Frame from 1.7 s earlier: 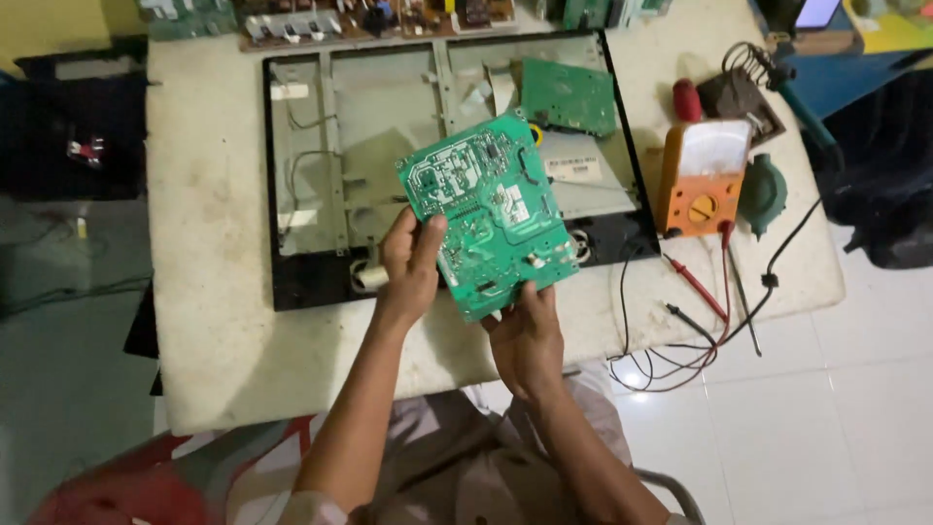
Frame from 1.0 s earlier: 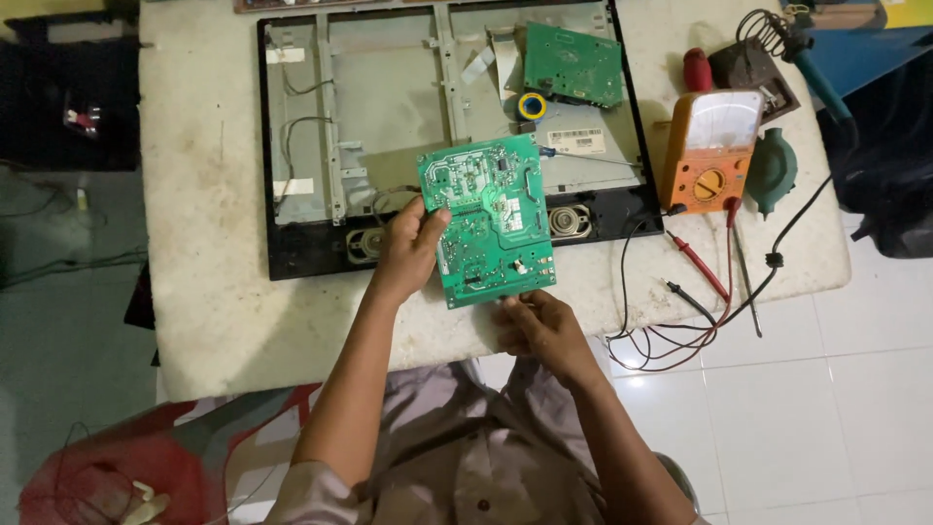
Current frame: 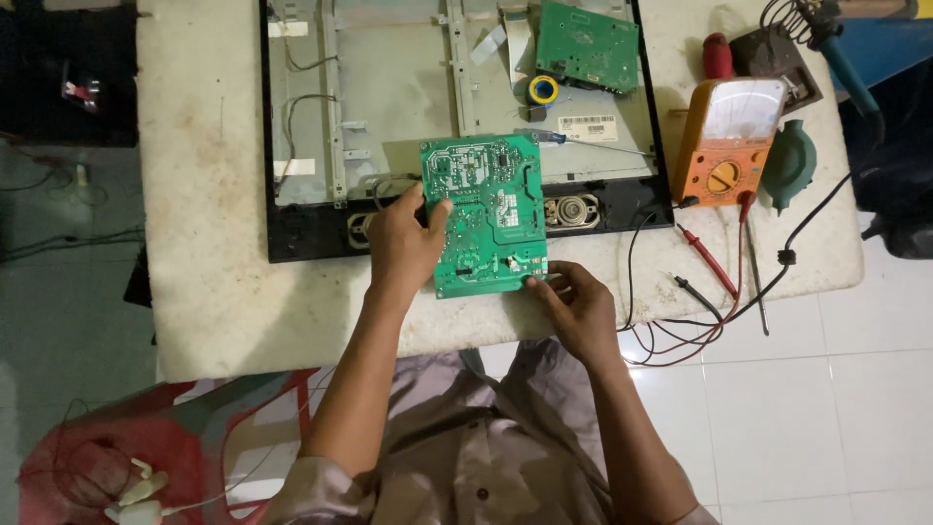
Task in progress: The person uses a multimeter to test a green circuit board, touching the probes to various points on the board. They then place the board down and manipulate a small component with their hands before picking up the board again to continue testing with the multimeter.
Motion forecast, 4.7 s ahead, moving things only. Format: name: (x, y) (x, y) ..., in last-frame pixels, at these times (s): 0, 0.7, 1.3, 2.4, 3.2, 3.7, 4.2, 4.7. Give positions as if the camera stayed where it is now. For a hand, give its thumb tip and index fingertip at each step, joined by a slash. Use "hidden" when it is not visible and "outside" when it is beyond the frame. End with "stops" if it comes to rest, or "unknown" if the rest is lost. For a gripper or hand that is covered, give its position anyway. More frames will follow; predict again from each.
orange analog multimeter: (729, 143) (729, 143) (729, 143) (729, 143) (714, 148) (789, 121) outside (371, 29)
left hand: (446, 206)/(420, 189) (410, 238)/(402, 226) (425, 256)/(417, 239) (426, 261)/(421, 244) (427, 262)/(420, 245) (424, 256)/(419, 242) (413, 259)/(411, 246) (411, 260)/(413, 251)
right hand: (529, 279)/(545, 270) (529, 276)/(534, 273) (528, 275)/(536, 274) (702, 249)/(750, 209) (711, 117)/(720, 102) (758, 90)/(756, 74) outside (385, 11)/outside

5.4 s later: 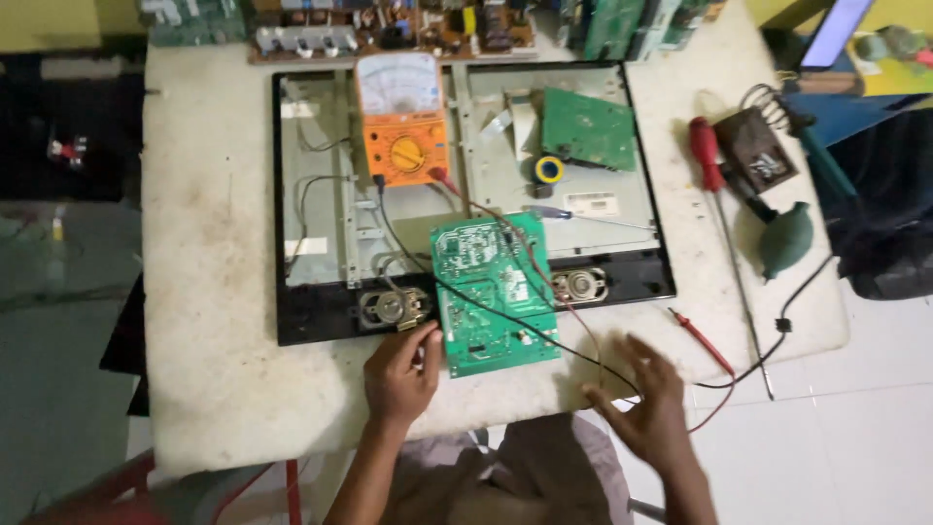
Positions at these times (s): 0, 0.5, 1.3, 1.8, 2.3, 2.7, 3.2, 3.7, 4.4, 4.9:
red test probe: (704, 343) (704, 343) (709, 328) (611, 394) (625, 389) (665, 407) (638, 451) (586, 443) (630, 473) (554, 441)
black test probe: hidden hidden hidden hidden hidden hidden hidden (516, 418) (610, 416) (547, 399)
right hand: (586, 391)/(614, 341) (603, 371)/(610, 358) (713, 344)/(711, 331) (593, 405)/(598, 383) (620, 392)/(627, 378) (626, 397)/(619, 386) (616, 512)/(582, 428) (567, 456)/(542, 424) (598, 471)/(573, 482) (537, 439)/(517, 436)

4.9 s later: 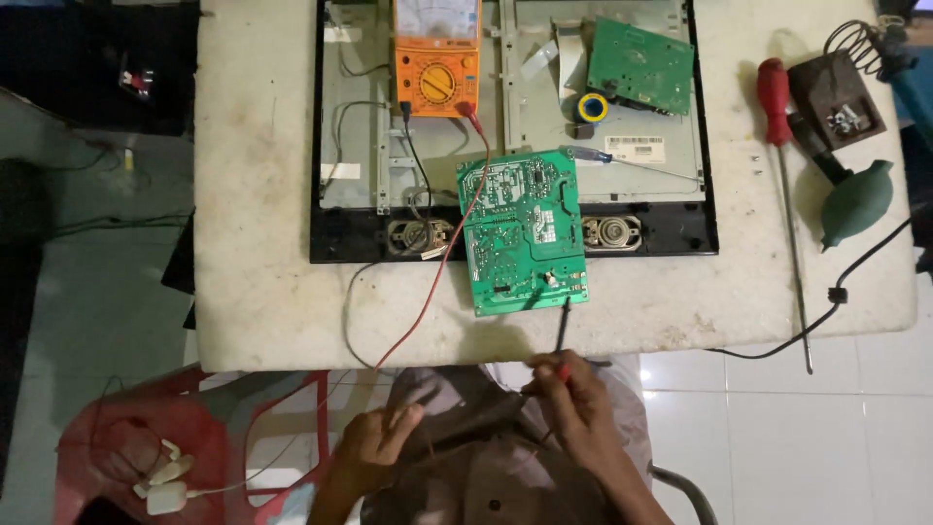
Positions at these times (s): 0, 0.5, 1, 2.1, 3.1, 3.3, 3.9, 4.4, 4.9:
red test probe: (564, 373) (608, 300) (589, 296) (646, 397) (595, 341) (574, 322) (557, 319) (561, 317) (570, 318)
black test probe: (561, 330) (624, 266) (619, 266) (449, 286) (452, 286) stops
left hand: (416, 417)/(411, 436) (497, 229)/(472, 209) (436, 202)/(438, 188) (472, 286)/(468, 267) (470, 280)/(471, 271) (472, 278)/(472, 270) (468, 275)/(470, 273) (468, 281)/(473, 279) (472, 281)/(475, 278)
right hand: (547, 369)/(528, 366) (580, 288)/(595, 278) (563, 290)/(584, 299) (639, 380)/(609, 336) (564, 339)/(589, 328) (545, 312)/(566, 306) (532, 308)/(547, 307) (539, 305)/(555, 306) (551, 303)/(567, 308)

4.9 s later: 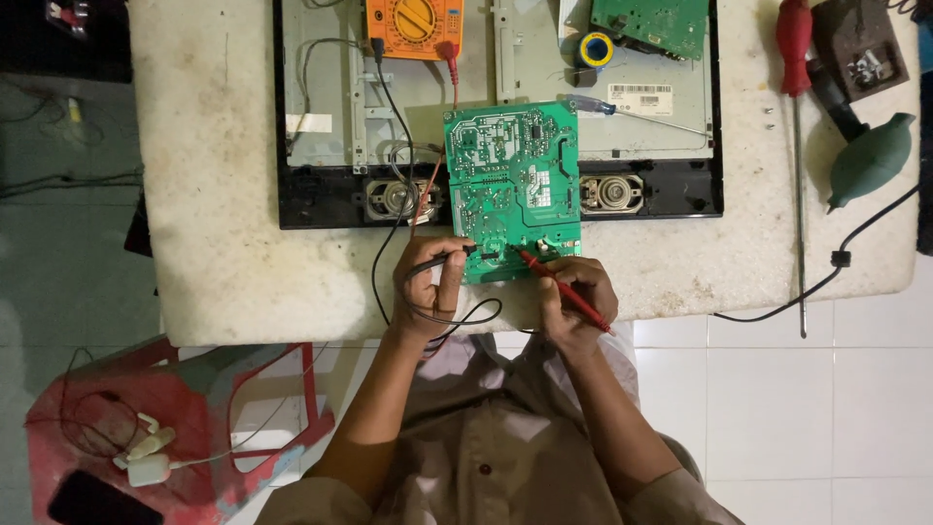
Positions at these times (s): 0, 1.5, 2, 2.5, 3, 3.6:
left hand: (458, 252)/(462, 248) (461, 249)/(462, 249) (480, 255)/(480, 242) stops

